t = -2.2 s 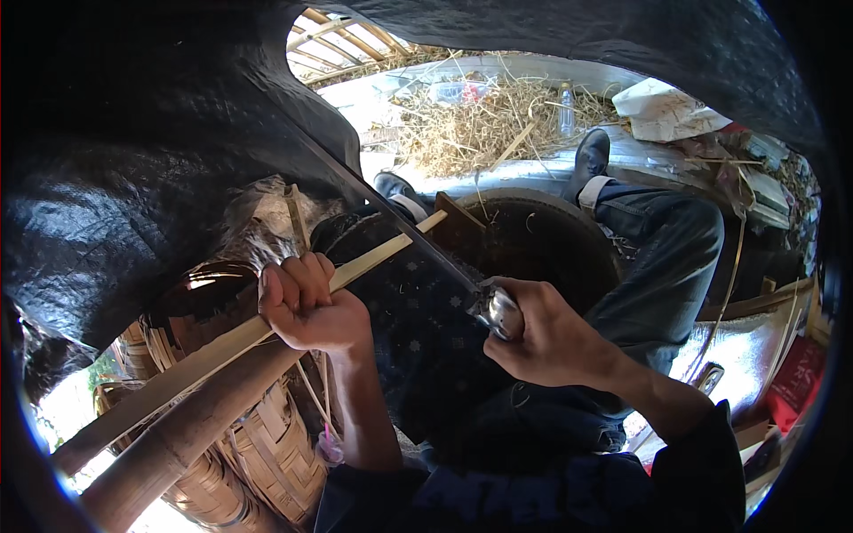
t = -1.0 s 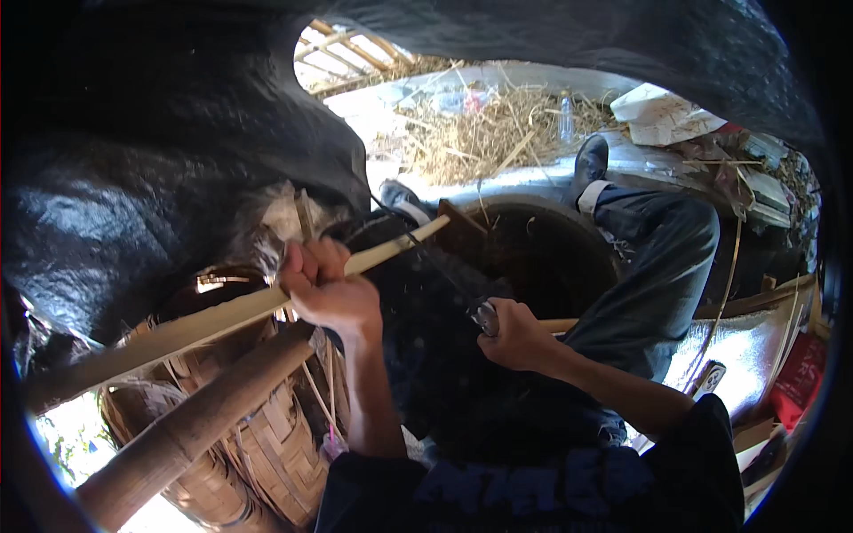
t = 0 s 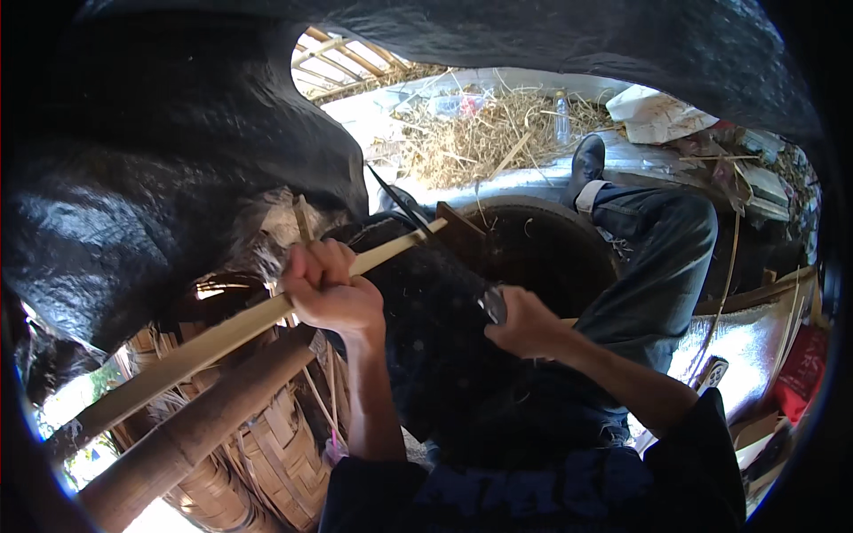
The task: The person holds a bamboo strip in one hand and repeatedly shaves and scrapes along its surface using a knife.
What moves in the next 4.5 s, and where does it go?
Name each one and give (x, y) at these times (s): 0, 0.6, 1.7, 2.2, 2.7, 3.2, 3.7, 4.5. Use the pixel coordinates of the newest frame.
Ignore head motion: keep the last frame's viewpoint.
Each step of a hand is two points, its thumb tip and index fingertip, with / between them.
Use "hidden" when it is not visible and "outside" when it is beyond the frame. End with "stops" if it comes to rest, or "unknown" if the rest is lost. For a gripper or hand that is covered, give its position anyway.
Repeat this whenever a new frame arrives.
long flat bamboo strip: (267, 313) (258, 319) (261, 306) (260, 310) (271, 319) (276, 307) (274, 286) (264, 286)
long knife with metal handle: (444, 251) (434, 263) (428, 223) (453, 222) (437, 245) (437, 262) (437, 260) (451, 216)
left hand: (291, 250)/(312, 285) (277, 261)/(303, 295) (285, 248)/(312, 282) (290, 245)/(314, 278) (269, 267)/(314, 294) (285, 257)/(317, 289) (292, 224)/(321, 262) (279, 233)/(309, 268)
right hand: (494, 322)/(494, 304) (490, 345)/(492, 329) (479, 304)/(486, 260) (499, 316)/(502, 296) (492, 336)/(494, 318) (480, 325)/(478, 312) (483, 329)/(486, 306) (508, 303)/(513, 289)

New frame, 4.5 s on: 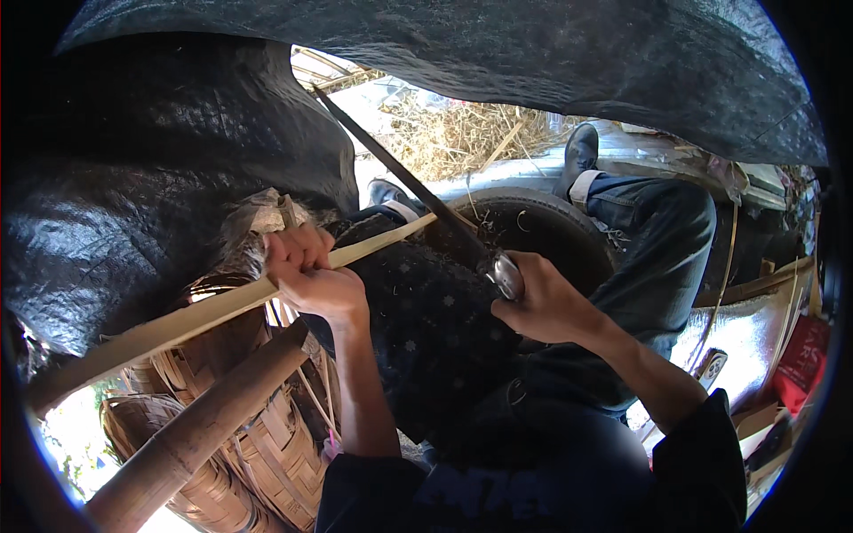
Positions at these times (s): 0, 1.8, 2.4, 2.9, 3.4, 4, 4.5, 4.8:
long flat bamboo strip: (251, 294) (251, 300) (167, 373) (114, 396) (90, 382) (146, 407) (160, 429) (161, 433)
long knife with metal handle: (443, 213) (424, 232) (411, 265) (408, 275) (394, 295) (397, 304) (371, 299) (389, 321)
left hand: (263, 239)/(295, 273) (268, 237)/(295, 270) (99, 450)/(86, 405) unknown
right hand: (504, 302)/(509, 288) (476, 325)/(477, 305) (470, 343)/(474, 332) (493, 390)/(497, 360) (493, 416)/(491, 393) (496, 424)/(500, 401) (480, 438)/(475, 394) (477, 428)/(480, 397)

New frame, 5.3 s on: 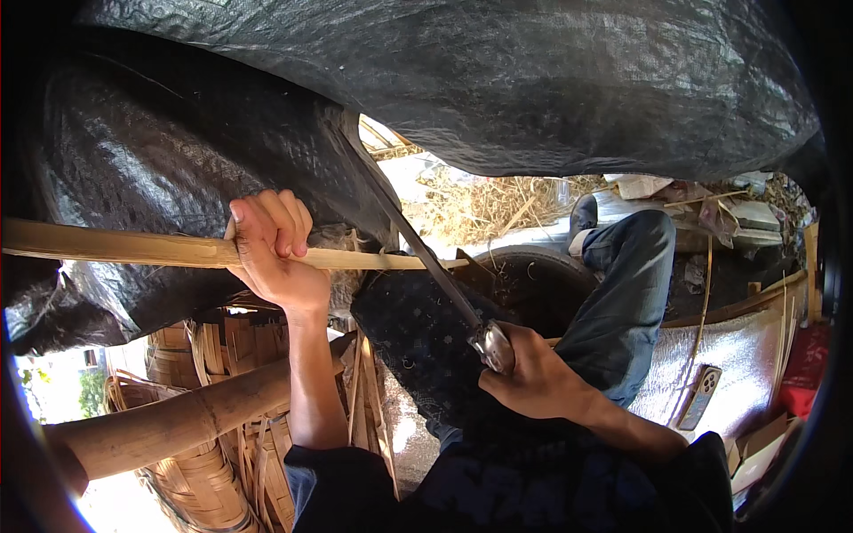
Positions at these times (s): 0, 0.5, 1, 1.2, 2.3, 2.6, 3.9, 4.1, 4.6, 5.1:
long flat bamboo strip: (315, 259) (319, 254) (315, 260) (320, 262) (328, 273) (338, 251) (344, 254) (334, 259) (310, 260) (308, 253)
long knife with metal handle: (436, 270) (428, 271) (462, 251) (434, 254) (464, 242) (463, 267) (462, 282) (472, 269) (443, 273) (406, 286)
left hand: (232, 205)/(268, 249) (245, 198)/(276, 241) (231, 211)/(266, 250) (235, 222)/(272, 259) (245, 228)/(276, 271) (252, 193)/(281, 248) (259, 202)/(287, 251) (251, 206)/(278, 254) (197, 198)/(228, 260) (208, 178)/(246, 250)
right hand: (487, 372)/(494, 344) (487, 358)/(490, 315) (512, 345)/(516, 316) (489, 357)/(481, 323) (517, 353)/(519, 301) (515, 357)/(518, 318) (498, 353)/(503, 330) (509, 347)/(517, 318) (497, 368)/(502, 316) (475, 362)/(480, 326)

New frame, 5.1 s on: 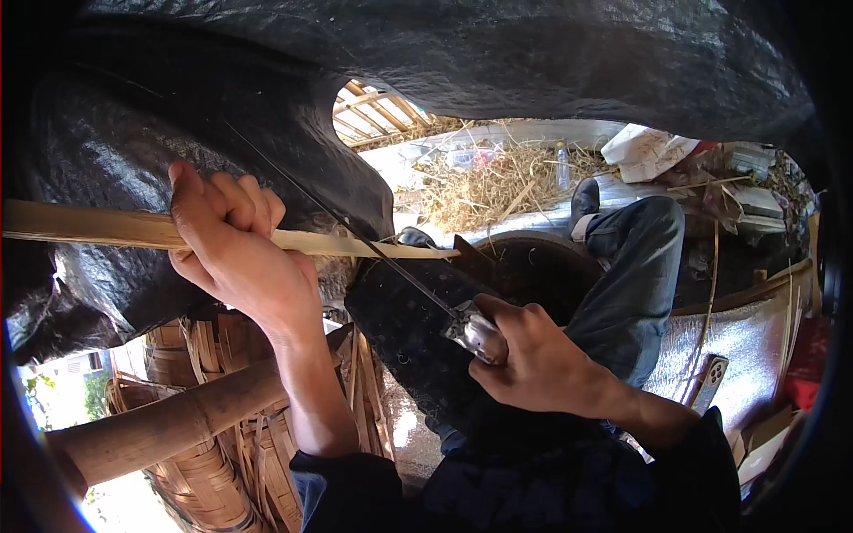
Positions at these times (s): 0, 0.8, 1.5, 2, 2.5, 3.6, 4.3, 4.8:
long flat bamboo strip: (291, 241) (302, 236) (292, 244) (288, 248) (287, 241) (292, 252) (303, 242) (311, 249)
long knife with metal handle: (404, 274) (466, 270) (446, 264) (411, 296) (416, 282) (440, 251) (415, 280) (413, 276)
left hand: (179, 162)/(222, 240) (177, 169)/(215, 238) (161, 189)/(201, 247) (178, 183)/(205, 245) (187, 170)/(212, 231) (187, 181)/(218, 253) (210, 183)/(232, 242) (226, 185)/(242, 253)
right hand: (479, 357)/(484, 317) (507, 330)/(511, 315) (502, 364)/(511, 315) (461, 383)/(464, 348) (472, 372)/(475, 337) (491, 373)/(498, 337) (473, 384)/(477, 351) (471, 365)/(473, 334)

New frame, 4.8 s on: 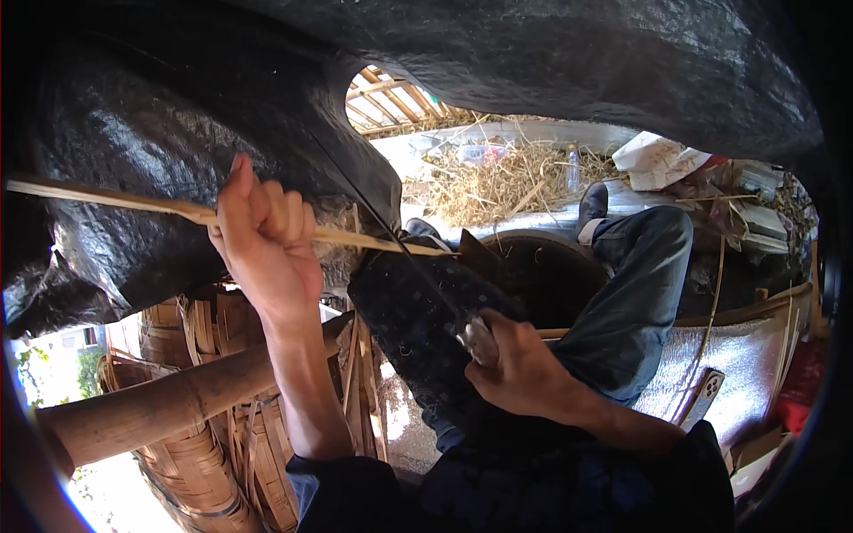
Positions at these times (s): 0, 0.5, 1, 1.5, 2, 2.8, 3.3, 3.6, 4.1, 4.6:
long flat bamboo strip: (321, 235) (319, 231) (312, 234) (307, 242) (309, 253) (326, 247) (330, 247) (333, 231) (347, 230) (350, 229)
long knife with metal handle: (421, 269) (421, 261) (458, 249) (437, 265) (419, 273) (418, 267) (449, 252) (445, 254) (453, 242) (442, 248)
left hand: (235, 162)/(248, 235) (235, 157)/(242, 226) (221, 175)/(229, 238) (199, 190)/(231, 242) (211, 201)/(241, 249) (224, 195)/(254, 245) (237, 180)/(264, 236) (252, 168)/(283, 221) (262, 158)/(291, 214) (265, 153)/(288, 212)
right hand: (475, 363)/(479, 331) (480, 356)/(485, 319) (500, 327)/(506, 295) (491, 372)/(496, 332) (471, 381)/(473, 343) (468, 368)/(471, 338) (496, 367)/(505, 336) (493, 366)/(499, 332) (490, 358)/(494, 306) (482, 353)/(487, 304)

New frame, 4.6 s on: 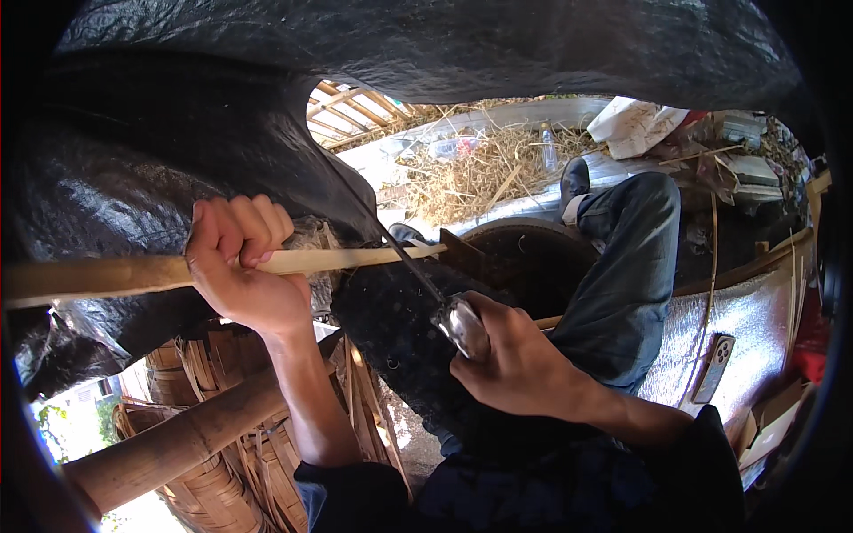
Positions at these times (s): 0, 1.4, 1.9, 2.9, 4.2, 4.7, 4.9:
long flat bamboo strip: (291, 263) (319, 263) (314, 266) (313, 274) (320, 250) stops
long knife with metal handle: (405, 259) (405, 269) (415, 263) (451, 229) (420, 273) (431, 283) (415, 258)
left hand: (195, 205)/(230, 256) (216, 225)/(243, 283) (224, 223)/(247, 280) (230, 230)/(256, 284) (232, 196)/(264, 250) (233, 206)/(264, 257) (237, 206)/(268, 256)
right hand: (461, 362)/(462, 311) (462, 349)/(455, 325) (470, 344)/(466, 303) (519, 346)/(517, 311) (480, 358)/(476, 321) (478, 357)/(473, 325) (481, 344)/(482, 302)

